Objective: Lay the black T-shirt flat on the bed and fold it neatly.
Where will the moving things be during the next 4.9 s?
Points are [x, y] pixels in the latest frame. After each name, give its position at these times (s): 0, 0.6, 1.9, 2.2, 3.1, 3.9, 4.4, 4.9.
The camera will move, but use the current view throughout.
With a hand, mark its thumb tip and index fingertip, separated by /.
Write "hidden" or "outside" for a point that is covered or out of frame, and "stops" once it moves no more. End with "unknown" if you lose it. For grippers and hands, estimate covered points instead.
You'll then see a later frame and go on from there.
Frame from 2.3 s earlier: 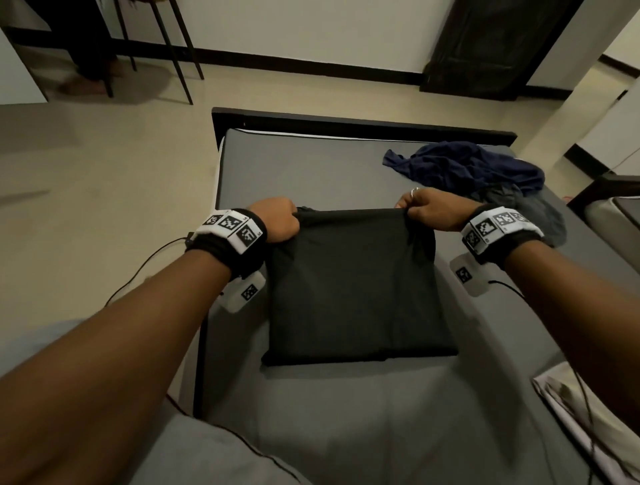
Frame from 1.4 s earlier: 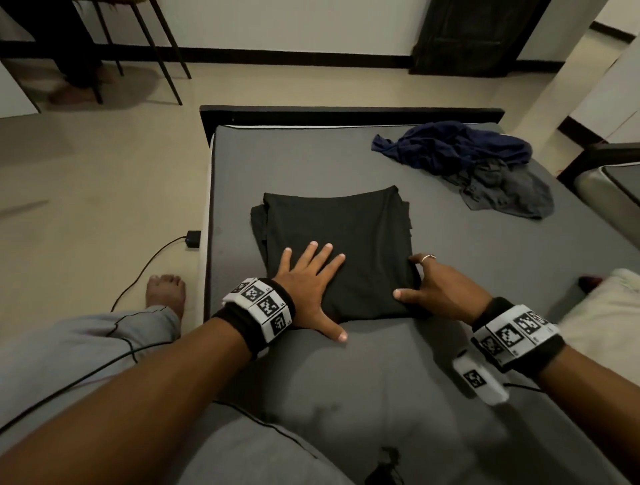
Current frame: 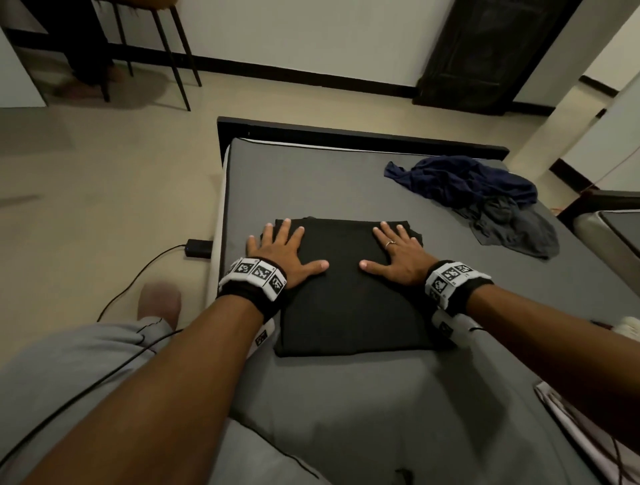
black T-shirt with white logo: [350, 285] [352, 286] [391, 310] [387, 313] [377, 317] [390, 380] [376, 353] [381, 348]
left hand: [325, 262]/[301, 228] [267, 269]/[310, 248] [343, 364]/[350, 332] [339, 344]/[346, 337] [363, 383]/[350, 359] [367, 364]/[343, 371] [362, 297]/[366, 273] [364, 383]/[357, 303]
right hand: [360, 264]/[374, 228] [367, 358]/[359, 304] [387, 405]/[402, 346] [396, 372]/[396, 363] [411, 381]/[402, 357] [449, 366]/[444, 373] [411, 320]/[398, 300] [402, 399]/[396, 315]

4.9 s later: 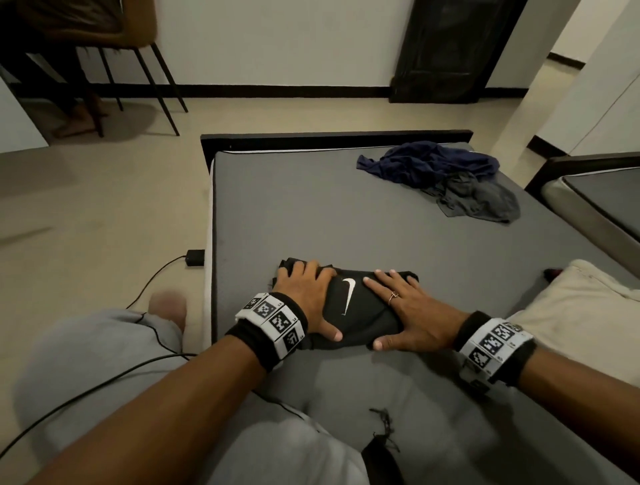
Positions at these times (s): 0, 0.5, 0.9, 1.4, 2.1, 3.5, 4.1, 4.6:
black T-shirt with white logo: [355, 307] [361, 306] [358, 304] [358, 305] [359, 304] [408, 275] [630, 317] [610, 319]
left hand: [342, 337]/[333, 274] [348, 308]/[345, 267] [340, 308]/[309, 254] [356, 334]/[351, 274] [339, 356]/[353, 279] [405, 293]/[396, 293] [579, 325]/[560, 292] [615, 401]/[618, 355]
right hand: [374, 344]/[366, 279] [407, 284]/[411, 287] [410, 265]/[410, 266] [379, 346]/[383, 276] [365, 316]/[369, 264] [425, 247]/[403, 245] outside outside

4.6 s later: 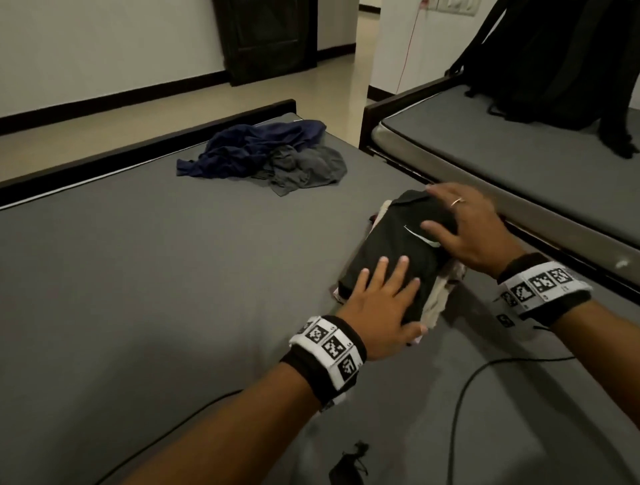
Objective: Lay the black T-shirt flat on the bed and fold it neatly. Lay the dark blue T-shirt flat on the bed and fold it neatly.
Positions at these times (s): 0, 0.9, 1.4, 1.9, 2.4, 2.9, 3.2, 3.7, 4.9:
dark blue T-shirt: [248, 147] [248, 147] [248, 147] [242, 148] [230, 154] [108, 275] [69, 275] outside outside
left hand: [421, 322]/[418, 278] [300, 298]/[307, 276] [128, 265]/[137, 248] [145, 279]/[137, 264] [137, 273]/[134, 262] [79, 304]/[97, 274] outside outside unknown
right hand: [422, 221]/[427, 186] [342, 221]/[348, 216] [241, 195]/[240, 176] [243, 180]/[254, 156] [219, 194]/[231, 194] [57, 290]/[46, 275] [76, 203]/[68, 191] [23, 59]/outside outside

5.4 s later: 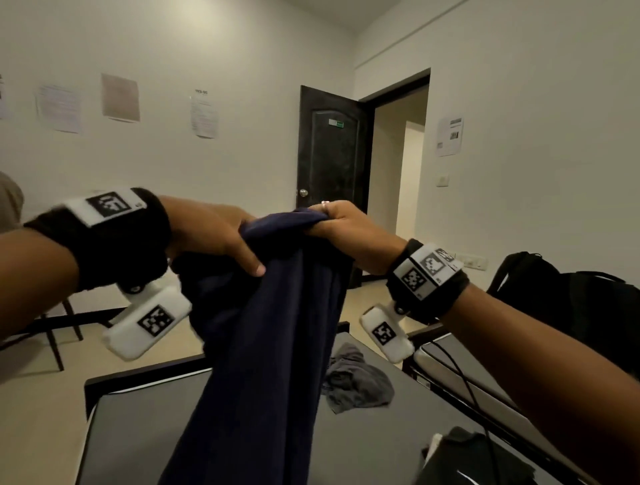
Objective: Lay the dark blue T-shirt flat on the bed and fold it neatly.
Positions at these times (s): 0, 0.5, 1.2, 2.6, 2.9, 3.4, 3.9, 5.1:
dark blue T-shirt: [265, 345] [287, 365] [308, 374] [272, 341] [248, 357] [271, 359] [273, 353] [259, 340]
left hand: [259, 275]/[268, 264] [305, 230]/[309, 231] [285, 264]/[286, 276] [181, 193]/[192, 189] [205, 170]/[158, 196] [142, 212]/[161, 197] [161, 223]/[161, 194] [159, 197]/[171, 186]
right hand: [305, 228]/[295, 230] [300, 254]/[308, 172] [341, 261]/[346, 231] [353, 206]/[347, 225] [370, 281]/[361, 267] [380, 227]/[380, 230] [397, 208]/[395, 203] [423, 170]/[417, 191]

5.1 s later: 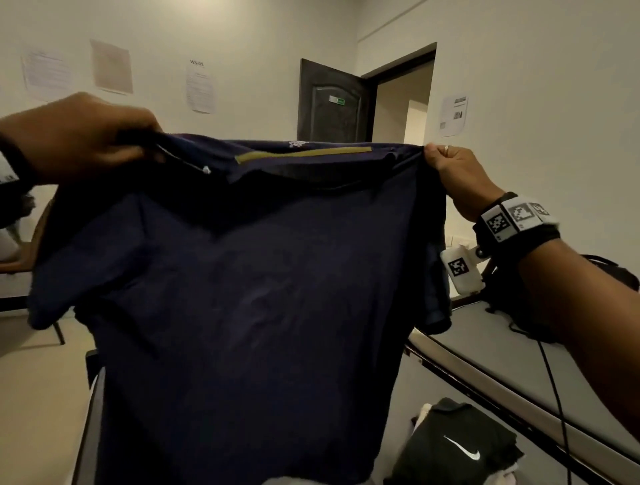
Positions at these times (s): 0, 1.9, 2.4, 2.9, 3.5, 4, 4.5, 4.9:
dark blue T-shirt: [255, 310] [269, 331] outside outside [236, 448] [228, 426] [225, 420] [227, 412]
right hand: [423, 143]/[417, 164] [400, 182]/[410, 203] [347, 348]/[354, 359] [314, 390]/[315, 392] [273, 358]/[274, 357] [269, 346]/[269, 347] [272, 353]/[277, 354] [272, 338]/[279, 341]

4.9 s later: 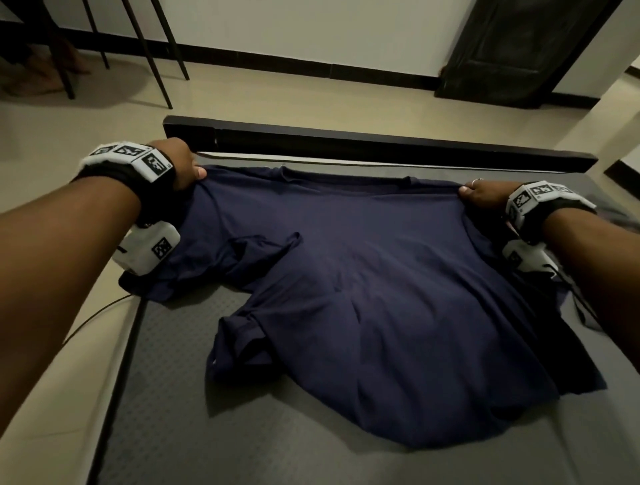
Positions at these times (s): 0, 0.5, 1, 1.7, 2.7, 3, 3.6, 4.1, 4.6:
dark blue T-shirt: [370, 290] [366, 285] [366, 286] [400, 307] [370, 318] [365, 318] [381, 347] [399, 344] outside
left hand: [204, 170]/[184, 177] [221, 184]/[189, 186] [297, 310]/[246, 275] [246, 426]/[260, 438] outside outside [321, 440]/[261, 402] [316, 444]/[290, 427] [180, 407]/[249, 412]
right hand: [460, 190]/[465, 197] [446, 191]/[458, 213] [516, 253]/[518, 240] [519, 377]/[518, 373] [470, 318]/[506, 317] [514, 290]/[505, 292] [538, 405]/[606, 431] [414, 391]/[433, 403] outside

